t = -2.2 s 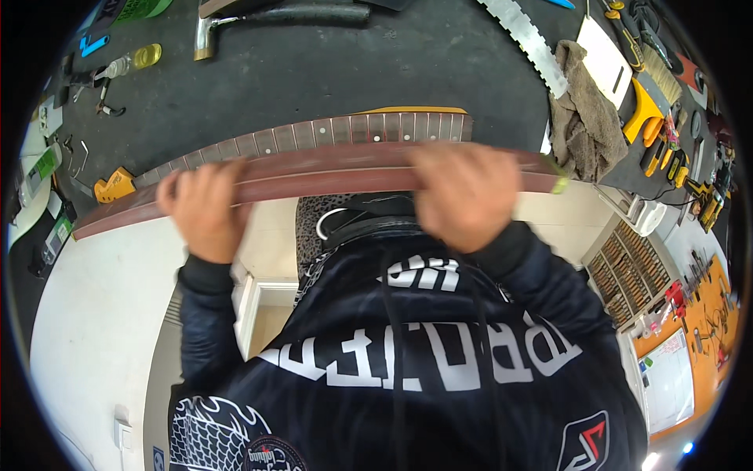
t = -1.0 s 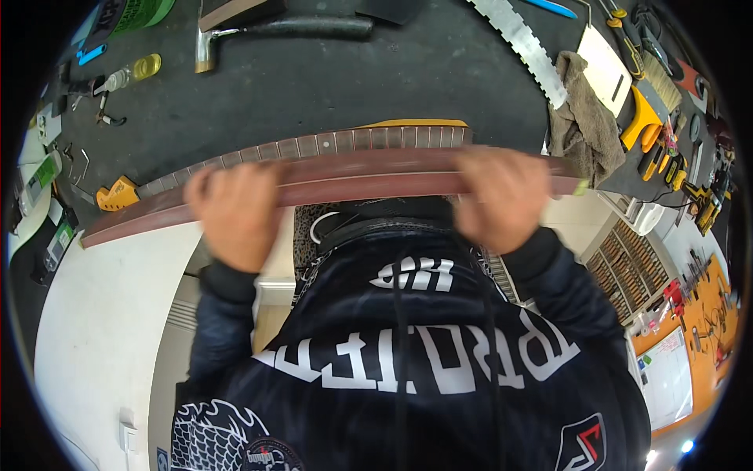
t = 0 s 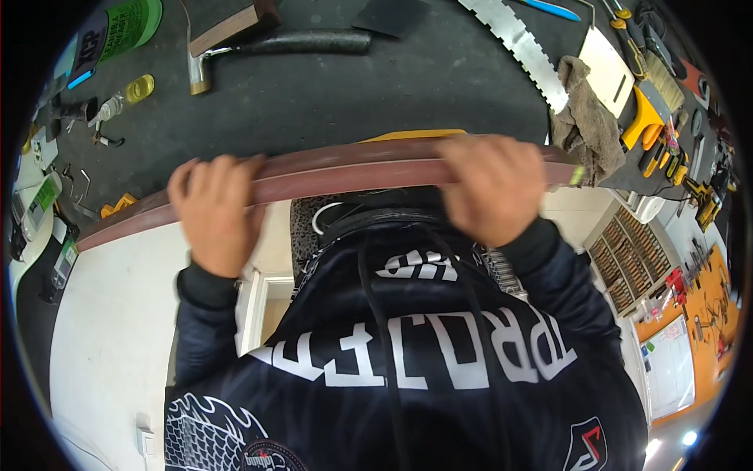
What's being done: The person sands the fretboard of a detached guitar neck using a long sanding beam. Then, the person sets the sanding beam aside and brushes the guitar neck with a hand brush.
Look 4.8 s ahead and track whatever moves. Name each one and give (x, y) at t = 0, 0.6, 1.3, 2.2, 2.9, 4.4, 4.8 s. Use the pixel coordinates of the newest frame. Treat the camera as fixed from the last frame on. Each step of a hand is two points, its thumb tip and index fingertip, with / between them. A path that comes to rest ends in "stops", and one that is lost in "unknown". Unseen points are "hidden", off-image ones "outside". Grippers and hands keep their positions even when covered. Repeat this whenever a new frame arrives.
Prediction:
long reddish-brown sanding beam: (320, 172) (352, 167) (370, 189) (364, 186) (353, 177) (307, 191) (310, 195)
left hand: (261, 191)/(267, 154) (293, 181)/(300, 150) (315, 195)/(325, 170) (316, 194)/(324, 167) (303, 195)/(311, 160) (249, 208)/(248, 180) (253, 205)/(253, 183)
right hand: (465, 171)/(452, 142) (494, 172)/(484, 149) (502, 189)/(497, 170) (502, 187)/(494, 164) (496, 177)/(488, 151) (420, 192)/(404, 169) (435, 196)/(418, 174)

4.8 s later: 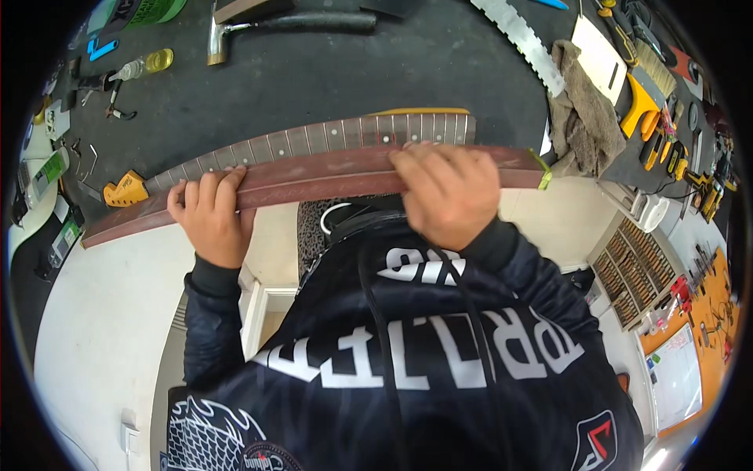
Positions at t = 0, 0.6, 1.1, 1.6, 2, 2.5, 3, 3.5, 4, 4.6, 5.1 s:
long reddish-brown sanding beam: (306, 177) (373, 168) (353, 163) (299, 162) (302, 151) (290, 146) (325, 165) (369, 169) (341, 170) (358, 239) (345, 180)
left hand: (251, 191)/(251, 167) (321, 183)/(336, 151) (305, 179)/(314, 146) (244, 187)/(244, 155) (246, 175)/(245, 142) (235, 169)/(240, 138) (285, 177)/(292, 144) (312, 183)/(330, 151) (284, 180)/(292, 151) (309, 238)/(318, 221) (313, 176)/(306, 160)
right hand: (433, 178)/(414, 152) (504, 171)/(495, 144) (488, 161)/(477, 138) (423, 158)/(405, 128) (426, 145)/(412, 117) (416, 138)/(401, 114) (473, 159)/(461, 137) (496, 171)/(488, 148) (467, 167)/(457, 147) (481, 229)/(485, 214) (487, 189)/(490, 170)

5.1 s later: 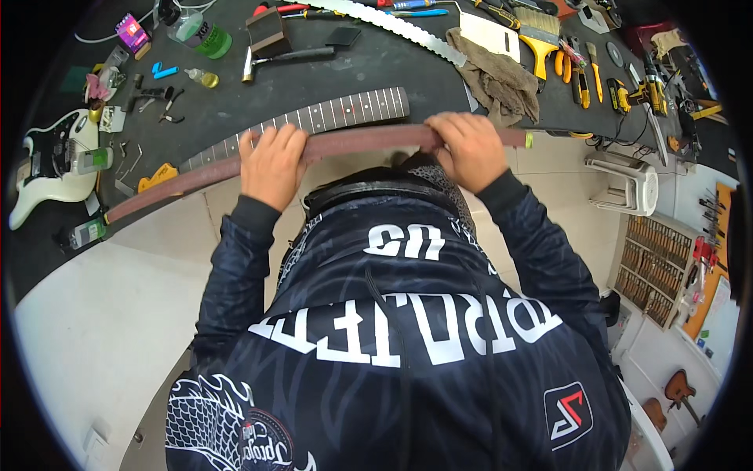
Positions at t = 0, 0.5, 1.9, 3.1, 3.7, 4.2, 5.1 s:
long reddish-brown sanding beam: (327, 144) (333, 135) (313, 149) (306, 132) (346, 117) (357, 127) (317, 144)
left hand: (306, 152)/(301, 133) (315, 146)/(311, 125) (263, 171)/(269, 145) (273, 154)/(278, 129) (316, 137)/(323, 107) (321, 140)/(322, 127) (284, 160)/(293, 137)
right hand: (439, 143)/(429, 118) (437, 128)/(426, 103) (402, 146)/(383, 121) (416, 119)/(399, 99) (444, 102)/(425, 81) (449, 116)/(430, 96) (420, 134)/(402, 114)

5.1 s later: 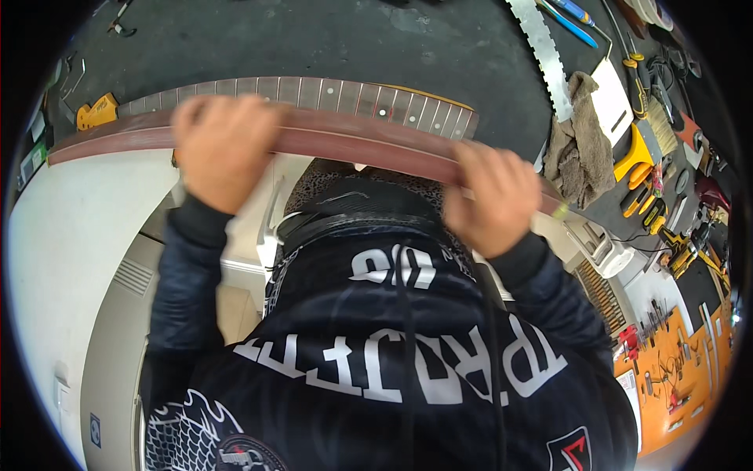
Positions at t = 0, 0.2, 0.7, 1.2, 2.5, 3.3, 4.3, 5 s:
long reddish-brown sanding beam: (312, 134) (309, 141) (389, 135) (356, 111) (306, 137) (333, 125) (311, 99) (304, 125)
left hand: (259, 135)/(278, 107) (274, 135)/(286, 118) (323, 135)/(347, 108) (296, 113)/(314, 84) (247, 137)/(264, 108) (272, 124)/(285, 104) (242, 113)/(262, 78) (240, 129)/(257, 91)
right hand: (455, 174)/(450, 142) (465, 177)/(459, 145) (514, 172)/(510, 143) (497, 154)/(494, 124) (441, 174)/(435, 144) (470, 166)/(464, 138) (448, 139)/(444, 106) (432, 157)/(426, 130)

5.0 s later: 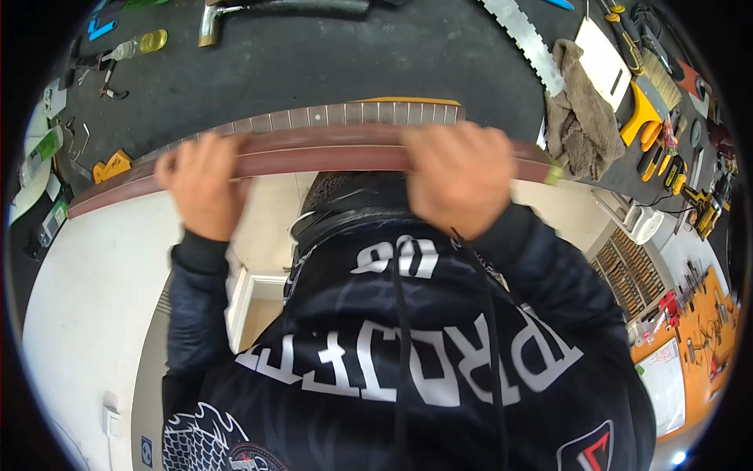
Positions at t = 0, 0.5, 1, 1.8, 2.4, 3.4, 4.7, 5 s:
long reddish-brown sanding beam: (304, 151) (295, 162) (320, 155) (318, 138) (341, 130) (306, 158) (327, 137) (286, 134)
left hand: (248, 163)/(255, 128) (235, 176)/(246, 143) (278, 168)/(291, 134) (256, 157)/(261, 128) (277, 147)/(291, 116) (250, 171)/(262, 140) (283, 152)/(297, 114) (221, 152)/(225, 123)
right hand: (430, 157)/(417, 134) (414, 172)/(398, 142) (469, 158)/(455, 132) (452, 145)/(441, 117) (484, 147)/(473, 117) (436, 167)/(422, 143) (481, 146)/(468, 116) (401, 142)/(390, 112)

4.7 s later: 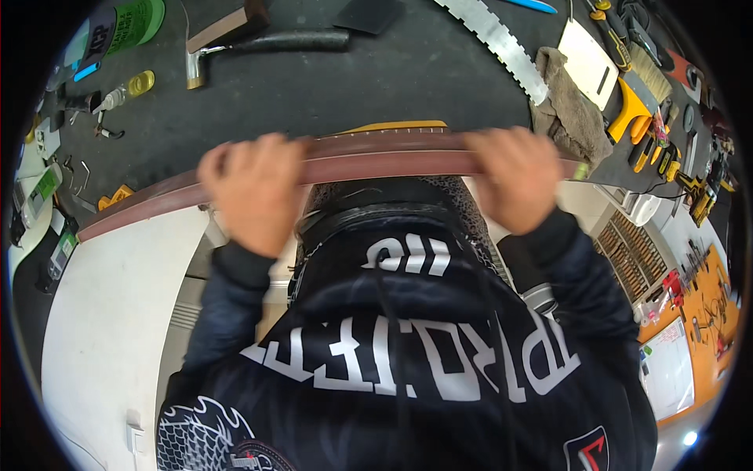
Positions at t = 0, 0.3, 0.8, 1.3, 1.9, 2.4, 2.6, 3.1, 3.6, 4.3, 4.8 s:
long reddish-brown sanding beam: (335, 159) (295, 156) (317, 159) (325, 201) (324, 254) (332, 218) (325, 212) (316, 211) stops
left hand: (293, 170)/(305, 135) (231, 170)/(235, 143) (268, 171)/(277, 143) (277, 204)/(287, 178) (298, 254)/(305, 247) (348, 220)/(351, 214) (348, 218)/(352, 210) (342, 215)/(346, 204) stops
right hand: (480, 165)/(468, 139) (405, 163)/(395, 136) (452, 164)/(438, 139) (446, 217)/(436, 193) (428, 247)/(420, 236) (419, 228)/(418, 214) (410, 230)/(411, 216) (401, 223)/(401, 206) stops

